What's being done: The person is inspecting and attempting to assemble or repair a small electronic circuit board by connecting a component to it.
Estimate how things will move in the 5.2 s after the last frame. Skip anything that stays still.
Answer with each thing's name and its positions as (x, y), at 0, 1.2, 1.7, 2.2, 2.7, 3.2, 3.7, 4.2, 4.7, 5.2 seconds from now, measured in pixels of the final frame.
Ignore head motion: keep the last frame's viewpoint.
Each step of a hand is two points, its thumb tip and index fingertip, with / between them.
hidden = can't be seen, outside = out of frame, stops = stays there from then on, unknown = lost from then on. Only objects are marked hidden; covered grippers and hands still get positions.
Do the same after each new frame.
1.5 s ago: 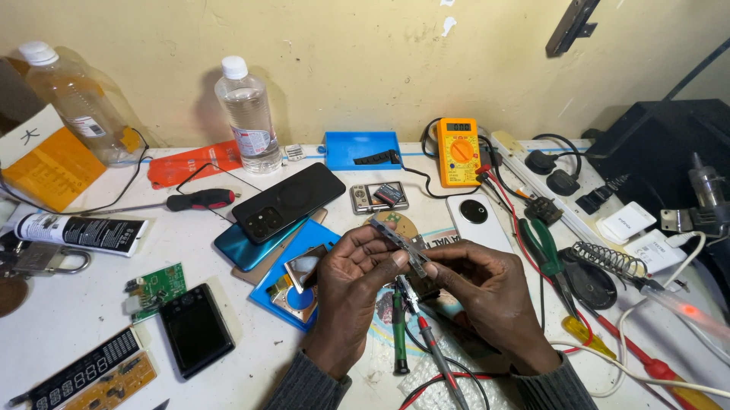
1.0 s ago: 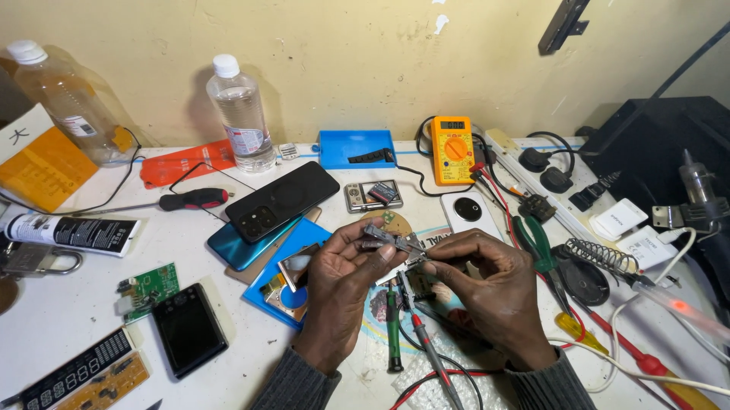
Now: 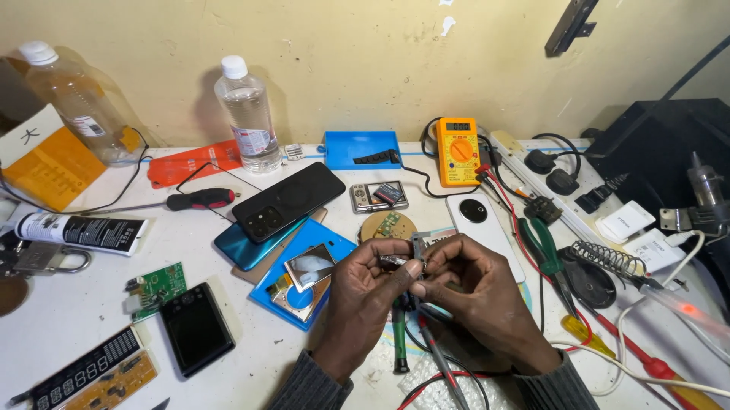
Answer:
thin metal chassis plate: (413, 255) (400, 258) (417, 248) (431, 262) (425, 265) (414, 266) (417, 257) (422, 266) (386, 253) (375, 250)
left hand: (419, 264)/(415, 249) (387, 283)/(382, 242) (404, 282)/(395, 228) (427, 281)/(421, 266) (434, 295)/(416, 255) (424, 290)/(410, 248) (403, 267)/(416, 245) (399, 273)/(405, 245) (383, 260)/(376, 231) (375, 261)/(354, 231)
right hand: (415, 288)/(432, 272) (451, 264)/(447, 259) (453, 244)/(449, 231) (450, 251)/(444, 238) (463, 241)/(446, 231) (451, 248)/(439, 241) (458, 248)/(449, 236) (443, 265)/(447, 233) (446, 269)/(446, 270) (438, 301)/(431, 294)

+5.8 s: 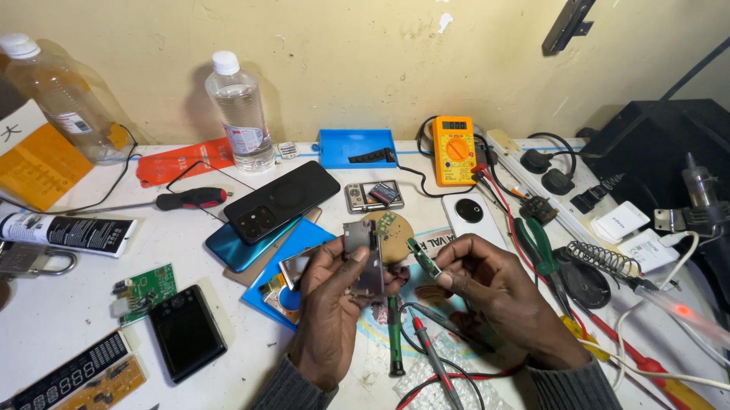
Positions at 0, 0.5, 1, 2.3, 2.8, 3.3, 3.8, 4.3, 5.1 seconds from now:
thin metal chassis plate: (363, 260) (336, 267) (338, 268) (341, 270) (352, 278) stops
small green circuit board with card slot: (424, 260) (418, 268) (412, 276) (413, 277) (418, 278) (421, 280) (424, 281) (429, 294) (419, 278)
left hand: (364, 252)/(364, 233) (397, 277)/(369, 272) (398, 277)/(367, 272) (402, 276)/(376, 268) (412, 283)/(402, 259) (415, 286)/(400, 259) (419, 289)/(403, 261) (414, 292)/(405, 268) (406, 277)/(395, 261)
right hand: (439, 276)/(439, 267) (431, 288)/(429, 271) (437, 279)/(431, 260) (444, 271)/(432, 253) (447, 268)/(442, 249) (454, 270)/(447, 251) (454, 271)/(445, 259) (459, 272)/(448, 262) (435, 286)/(437, 264)

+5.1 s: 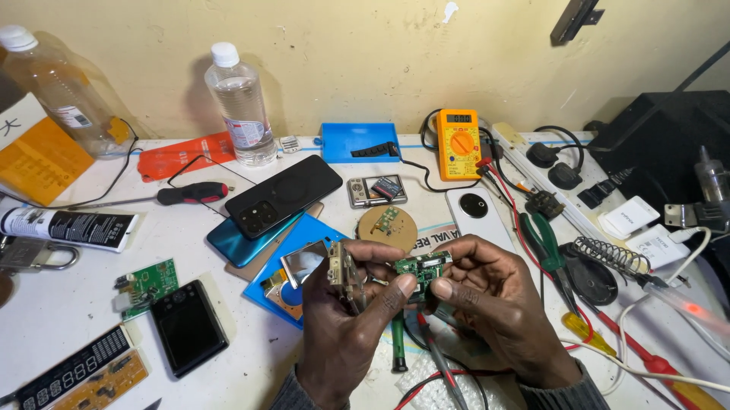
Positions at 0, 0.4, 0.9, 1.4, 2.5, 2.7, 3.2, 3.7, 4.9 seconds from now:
thin metal chassis plate: (347, 278) (376, 273) (397, 285) (393, 284) (375, 300) (375, 300) (375, 300) hidden hidden
small green circuit board with card slot: (422, 276) (441, 257) (443, 261) (442, 262) (425, 260) (424, 259) (421, 270) (420, 273) (415, 275)
left hand: (408, 275)/(397, 258) (393, 288)/(372, 264) (405, 304)/(392, 262) (402, 301)/(385, 257) (417, 284)/(427, 258) (402, 290)/(386, 200) (410, 277)/(405, 234) (416, 274)/(413, 227) (414, 271)/(403, 237)
right hand: (438, 284)/(440, 262) (457, 264)/(464, 253) (462, 266)/(468, 250) (462, 267)/(465, 251) (464, 276)/(459, 256) (469, 282)/(465, 265) (458, 284)/(460, 256) (458, 275)/(459, 258) (444, 276)/(444, 276)

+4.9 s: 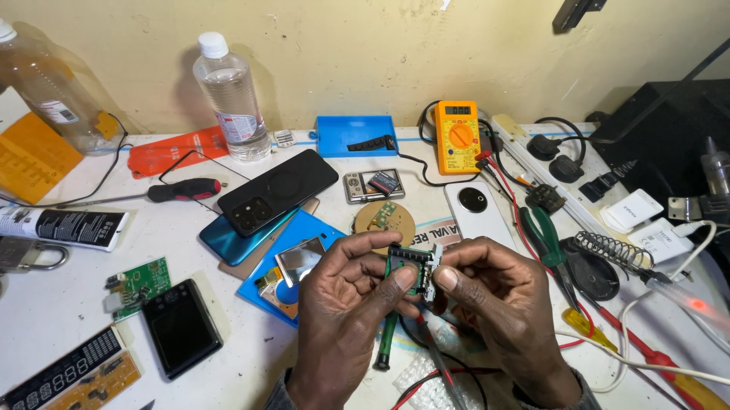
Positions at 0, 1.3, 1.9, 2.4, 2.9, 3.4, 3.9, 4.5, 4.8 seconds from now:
small green circuit board with card slot: (413, 273) (416, 278) (428, 281) (422, 277) (416, 270) (428, 276) (416, 277) (404, 279) (400, 277)
left hand: (411, 270)/(400, 234) (406, 271)/(411, 247) (423, 281)/(416, 229) (417, 276)/(422, 231) (406, 267)/(409, 232) (413, 273)/(424, 251) (419, 274)/(420, 242) (405, 260)/(416, 243) (389, 251)/(412, 247)
right hand: (443, 274)/(442, 274) (429, 310)/(427, 236) (443, 300)/(423, 228) (443, 297)/(436, 228) (452, 283)/(442, 250) (452, 277)/(447, 250) (433, 289)/(429, 267) (396, 305)/(417, 255) (396, 307)/(416, 246)

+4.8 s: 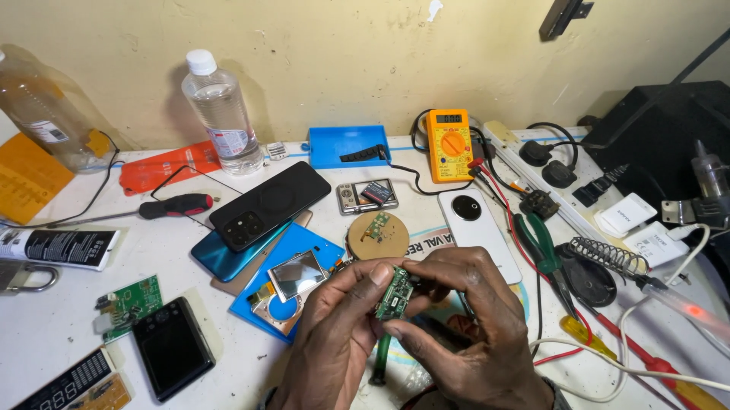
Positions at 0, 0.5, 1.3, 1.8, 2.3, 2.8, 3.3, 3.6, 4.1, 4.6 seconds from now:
small green circuit board with card slot: (395, 294) (397, 293) (403, 295) (405, 279) (406, 281) (410, 285) (412, 301) (412, 310) (414, 314) (421, 293)
left hand: (383, 267)/(407, 261) (382, 268)/(399, 262) (388, 278)/(403, 256) (415, 302)/(397, 251) (415, 303)/(396, 254) (429, 300)/(396, 256) (438, 309)/(410, 269) (441, 308)/(408, 269) (447, 323)/(407, 272) (434, 305)/(405, 258)
right hand: (390, 326)/(409, 264) (387, 323)/(420, 263) (400, 323)/(421, 260) (405, 309)/(420, 262) (407, 316)/(422, 268) (448, 301)/(430, 265) (439, 300)/(431, 270) (443, 299)/(431, 271) (445, 302)/(432, 279) (456, 284)/(439, 268)

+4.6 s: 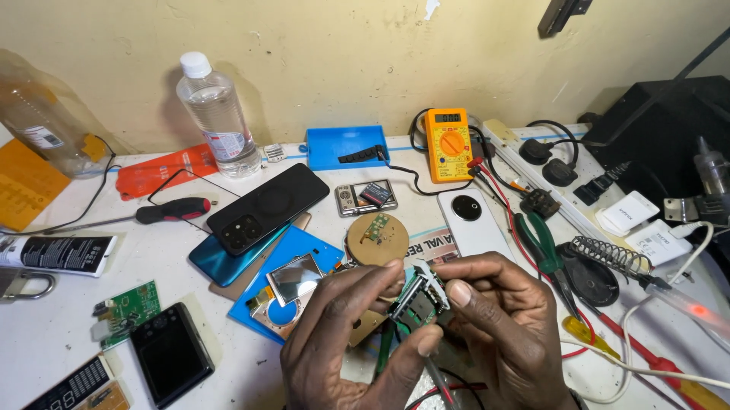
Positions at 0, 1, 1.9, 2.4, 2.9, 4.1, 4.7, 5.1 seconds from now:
small green circuit board with card slot: (419, 301) (411, 304) (408, 304) (410, 307) (411, 310) (416, 319) (421, 327) (427, 328)
left hand: (430, 315)/(400, 266) (399, 298)/(411, 286) (410, 310)/(411, 278) (414, 311)/(415, 285) (417, 321)/(427, 283) (414, 311)/(424, 275) (417, 320)/(432, 282) (437, 373)/(438, 282)
right hand: (454, 290)/(437, 273) (433, 300)/(426, 286) (449, 304)/(441, 293) (451, 307)/(446, 298) (448, 300)/(444, 292) (443, 295)/(445, 289) (445, 299)/(458, 304) (462, 298)/(463, 296)

